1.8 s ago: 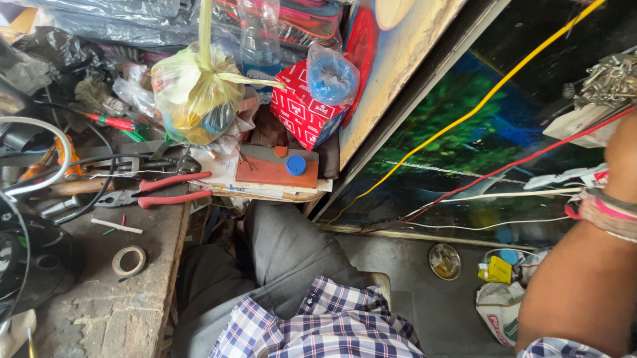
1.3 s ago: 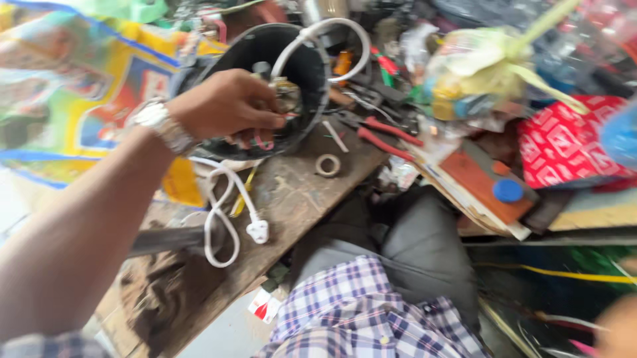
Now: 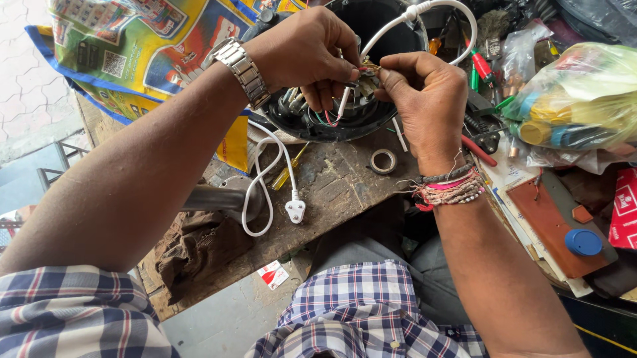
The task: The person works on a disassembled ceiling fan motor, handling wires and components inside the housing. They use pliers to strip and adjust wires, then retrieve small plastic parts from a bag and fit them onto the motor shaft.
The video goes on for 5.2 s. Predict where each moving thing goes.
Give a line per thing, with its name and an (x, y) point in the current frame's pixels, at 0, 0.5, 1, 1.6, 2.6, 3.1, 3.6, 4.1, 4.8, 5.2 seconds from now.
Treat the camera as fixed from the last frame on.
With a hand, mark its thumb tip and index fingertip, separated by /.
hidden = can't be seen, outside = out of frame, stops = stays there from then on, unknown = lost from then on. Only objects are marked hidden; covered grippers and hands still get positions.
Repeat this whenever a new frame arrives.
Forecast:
red-handled pliers: (478, 151) (478, 151) (478, 151) (478, 151) (478, 151) (478, 151) (430, 133) (431, 129) (409, 177) (395, 124)
right hand: (380, 68)/(381, 61) (375, 69)/(375, 65) (371, 76)/(370, 68) (373, 70)/(379, 67) (368, 71)/(379, 63) (366, 72)/(388, 60) (448, 137)/(455, 128) (442, 165)/(453, 150) (404, 208)/(402, 210) (385, 168)/(394, 146)

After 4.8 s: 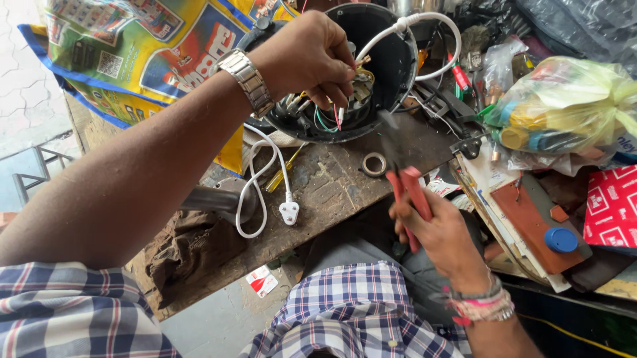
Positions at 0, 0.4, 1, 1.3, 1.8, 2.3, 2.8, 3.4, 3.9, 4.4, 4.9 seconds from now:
black motor housing with wiring: (336, 74) (342, 73) (345, 71) (343, 72) (342, 70) (335, 70) (334, 75) (339, 83) (341, 84) (342, 82) (346, 89)
red-handled pliers: (403, 177) (391, 125) (388, 123) (389, 128) (432, 167) (422, 142) stops
left hand: (352, 69)/(350, 72) (354, 70)/(352, 74) (359, 72)/(358, 75) (358, 72)/(358, 76) (366, 57)/(363, 61) (335, 14)/(317, 20) (270, 54)/(273, 48) (260, 61)/(272, 53) (272, 118)/(277, 115) (252, 80)/(256, 68) (281, 21)/(271, 1)
right hand: (398, 207)/(397, 209) (380, 167)/(389, 146) (374, 162)/(382, 157) (382, 168)/(381, 160) (424, 192)/(437, 181) (404, 125)/(413, 104) (375, 134)/(374, 120) (376, 146)/(376, 134) (376, 145)/(375, 132) (372, 149)/(375, 129) (264, 156)/(269, 130)

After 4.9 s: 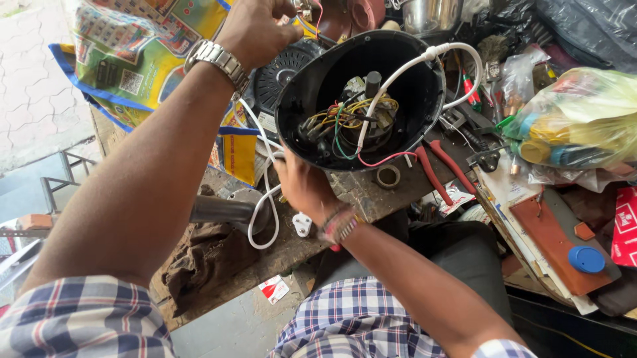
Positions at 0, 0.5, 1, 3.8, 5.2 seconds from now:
left hand: (298, 35)/(289, 16) (305, 48)/(291, 18) (336, 33)/(334, 24) outside/(349, 9) (393, 85)/(389, 83)
right hand: (278, 165)/(283, 140) (291, 142)/(295, 139) (386, 171)/(383, 166) (375, 115)/(383, 104) (428, 78)/(432, 65)

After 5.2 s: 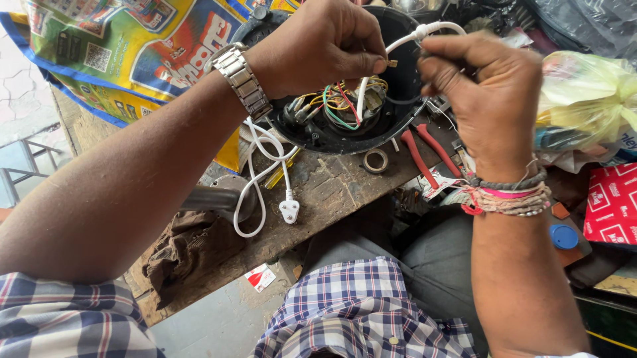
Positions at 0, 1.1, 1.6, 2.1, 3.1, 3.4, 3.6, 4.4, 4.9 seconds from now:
black motor housing with wiring: (343, 82) (351, 85) (353, 84) (353, 82) (363, 64) (371, 70) (364, 71) (362, 65) (359, 44)
round blue plastic knob: (563, 237) (563, 237) (563, 237) (563, 237) (563, 237) (563, 237) (562, 241) (446, 185) (408, 152)
left hand: (382, 68)/(378, 66) (380, 76)/(379, 70) (379, 76)/(379, 72) (368, 26)/(358, 17) (300, 67)/(281, 72) (357, 121)/(349, 108) (352, 125)/(343, 112) (342, 153)/(339, 123) (348, 95)/(357, 59)
right hand: (418, 60)/(422, 46) (405, 79)/(402, 78) (398, 80)/(396, 77) (444, 80)/(460, 57) (435, 111)/(420, 102) (481, 201)/(490, 187) (536, 232)/(551, 222) (463, 192)/(450, 170) (430, 155)/(412, 129)

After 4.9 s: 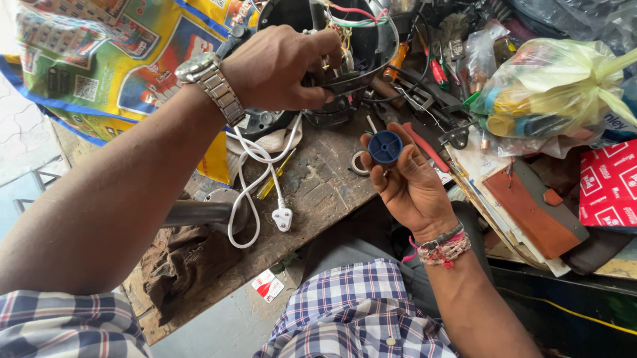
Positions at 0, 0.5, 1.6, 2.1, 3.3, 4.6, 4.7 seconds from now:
black motor housing with wiring: (328, 48) (326, 40) (324, 64) (321, 56) (322, 64) (328, 75) (328, 75)
round blue plastic knob: (385, 148) (360, 123) (535, 198) (541, 201) stops
yellow-green plastic bag of parts: (547, 92) (547, 92) (547, 92) (547, 92) (543, 76) (373, 231) (372, 236)
left hand: (324, 98)/(328, 62) (325, 95)/(358, 71) (307, 152)/(357, 115) (299, 132)/(344, 99) (333, 133)/(342, 101) (358, 248)/(369, 235) (359, 246)/(368, 232)
right hand: (411, 149)/(392, 126) (383, 125)/(362, 111) (524, 204)/(535, 179) (579, 135)/(597, 113) (619, 55)/(620, 52) (409, 181)/(424, 146) (408, 170)/(411, 141)

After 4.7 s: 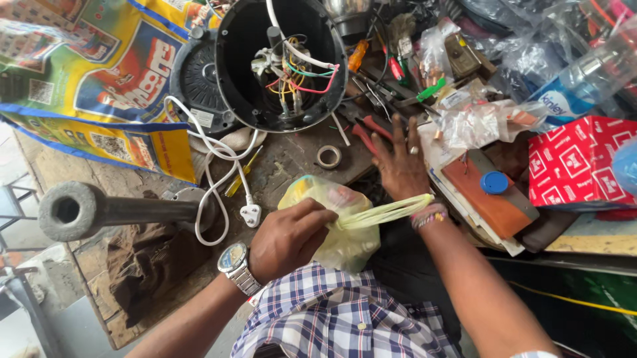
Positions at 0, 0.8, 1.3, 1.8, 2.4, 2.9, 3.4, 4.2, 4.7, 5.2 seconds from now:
yellow-green plastic bag of parts: (333, 221) (339, 200) (339, 218) (337, 225) (343, 233) (348, 232) (346, 233) (340, 232) (339, 227) (356, 232)
left hand: (322, 232)/(330, 217) (320, 199)/(318, 189) (321, 208)/(315, 202) (325, 307)/(350, 260) (275, 320)/(305, 282) (278, 275)/(299, 258) (270, 297)/(265, 278) (267, 258)/(279, 208) (299, 298)/(288, 166) (307, 297)/(290, 169)
right hand: (374, 161)/(375, 132) (373, 185)/(367, 167) (362, 205)/(366, 196) (401, 244)/(392, 241) (431, 289)/(421, 276) (457, 301)/(442, 290) (452, 293)/(441, 285) (451, 317)/(436, 305) (337, 245)/(327, 223) (376, 264)/(375, 255)

